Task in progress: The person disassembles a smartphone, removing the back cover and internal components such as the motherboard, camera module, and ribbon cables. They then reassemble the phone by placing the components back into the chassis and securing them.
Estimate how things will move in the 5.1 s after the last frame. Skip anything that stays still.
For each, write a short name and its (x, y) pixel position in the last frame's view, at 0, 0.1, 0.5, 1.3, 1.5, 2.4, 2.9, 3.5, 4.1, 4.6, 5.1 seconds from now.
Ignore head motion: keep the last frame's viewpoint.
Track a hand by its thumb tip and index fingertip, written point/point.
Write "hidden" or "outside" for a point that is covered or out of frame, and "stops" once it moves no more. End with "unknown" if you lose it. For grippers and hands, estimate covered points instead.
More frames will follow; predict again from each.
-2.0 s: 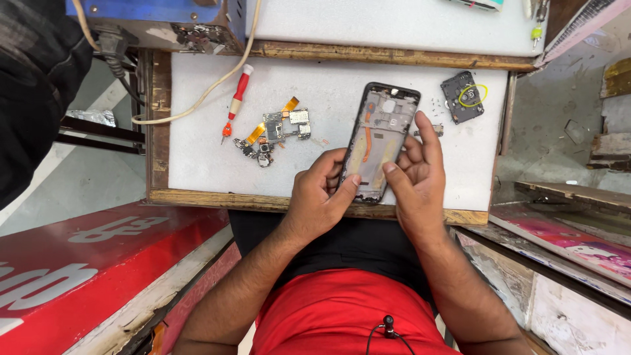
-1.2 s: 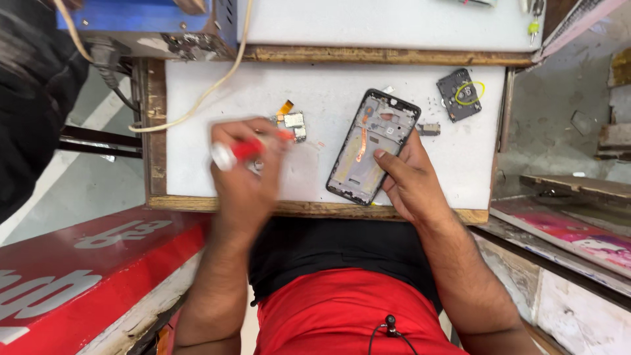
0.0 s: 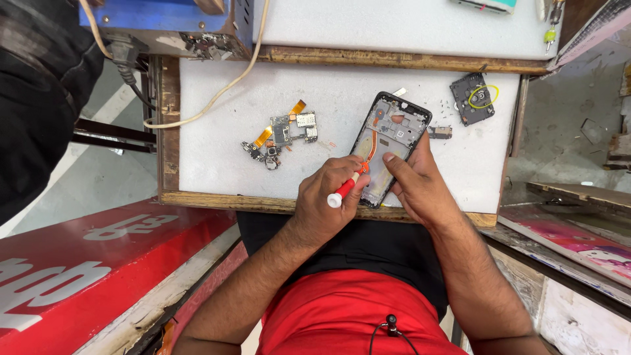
smartphone chassis frame: (388, 148) (389, 148) (390, 147) (391, 150) (390, 149) (388, 149) (372, 139) (379, 148) (373, 149) (377, 153) (378, 139)
red and white screwdriver: (348, 185) (350, 186) (353, 180) (353, 185) (355, 185) (366, 186) (345, 166) (343, 166) (342, 168) (345, 169) (355, 171)
flat copper strip: (375, 141) (375, 141) (378, 139) (377, 142) (377, 141) (373, 143) (390, 146) (413, 150) (402, 157) (418, 144) (444, 149)
left hand: (370, 179)/(351, 171) (370, 178)/(351, 172) (372, 172)/(355, 162) (373, 177)/(365, 162) (377, 177)/(367, 165) (389, 204)/(365, 145) (357, 179)/(371, 135) (349, 188)/(383, 148) (343, 186)/(375, 149) (347, 194)/(383, 158) (381, 194)/(362, 132)
right hand: (388, 157)/(398, 117) (390, 159)/(399, 119) (389, 155)/(399, 117) (389, 159)/(401, 118) (389, 160)/(398, 121) (416, 159)/(383, 141) (373, 161)/(382, 140) (424, 154)/(420, 147) (409, 164)/(420, 154) (431, 155)/(434, 161) (480, 147)/(468, 156)

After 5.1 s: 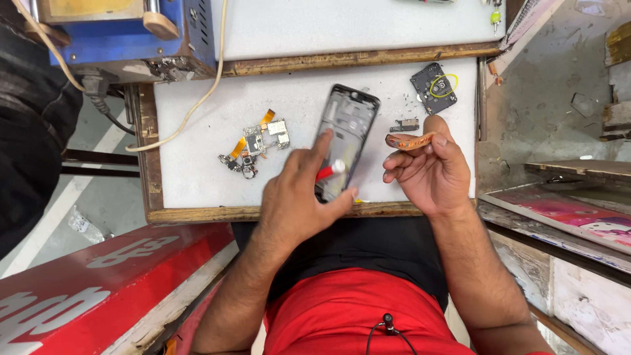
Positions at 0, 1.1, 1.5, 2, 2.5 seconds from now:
smartphone chassis frame: (342, 140) (327, 141) stops
red and white screwdriver: (323, 174) (334, 176) (340, 189) (338, 187) (342, 199)
flat copper strip: (409, 143) (360, 167) (370, 167) (360, 170) (368, 174)
left hand: (353, 193)/(327, 136) (352, 171)/(353, 157) (360, 184)/(363, 164) (353, 172)/(349, 163) (353, 191)/(363, 163)
right hand: (441, 137)/(432, 147) (357, 182)/(362, 157) (373, 168)/(381, 157) (365, 185)/(367, 171) (367, 176)/(370, 164)

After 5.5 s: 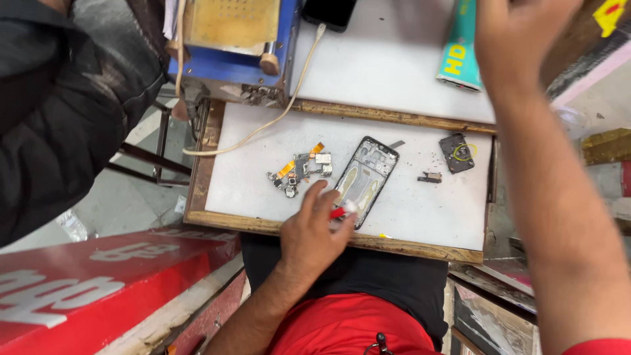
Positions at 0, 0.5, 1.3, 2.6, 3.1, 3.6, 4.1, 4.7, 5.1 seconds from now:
smartphone chassis frame: (365, 181) (354, 180) (381, 229) (378, 215) (382, 218) (382, 195) (381, 195) (394, 202) (333, 171)
red and white screwdriver: (336, 213) (348, 213) (338, 228) (332, 225) (337, 230) (320, 196) (259, 156) stops
left hand: (353, 215)/(334, 192) (356, 223)/(337, 201) (318, 240)/(377, 229) (321, 238)/(375, 224) (329, 247)/(365, 232) (319, 205)/(316, 182) (361, 235)/(364, 189) (386, 242)/(374, 188) (303, 192)/(343, 177)

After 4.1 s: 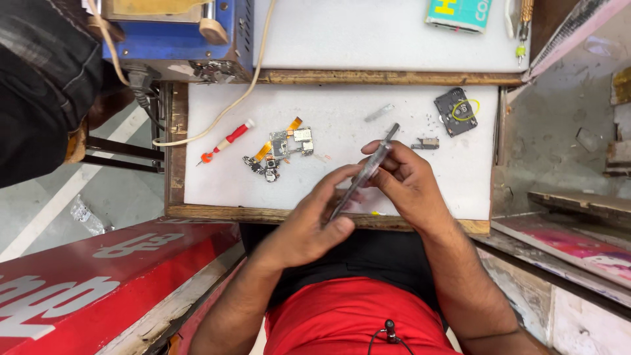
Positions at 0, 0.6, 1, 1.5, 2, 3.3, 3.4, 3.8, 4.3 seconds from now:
smartphone chassis frame: (365, 173) (381, 179) (307, 151) (315, 150) (286, 142) (321, 142) (326, 145) (332, 145) (298, 138)
thin black antenna cable: hidden hidden (380, 186) (354, 153) (402, 158) (339, 160) (332, 150) (318, 170) (441, 192)
left hand: (343, 219)/(348, 167) (374, 223)/(357, 165) (276, 177)/(324, 155) (292, 189)/(328, 152) (265, 177)/(307, 141) (301, 176)/(327, 142) (308, 176)/(329, 141) (309, 179)/(334, 145) (287, 163)/(324, 139)
right hand: (372, 170)/(366, 152) (382, 174)/(382, 165) (393, 182)/(392, 179) (351, 196)/(351, 184) (389, 189)/(390, 187) (337, 217)/(342, 205) (329, 218)/(334, 202) (341, 226)/(346, 218) (504, 194)/(491, 198)

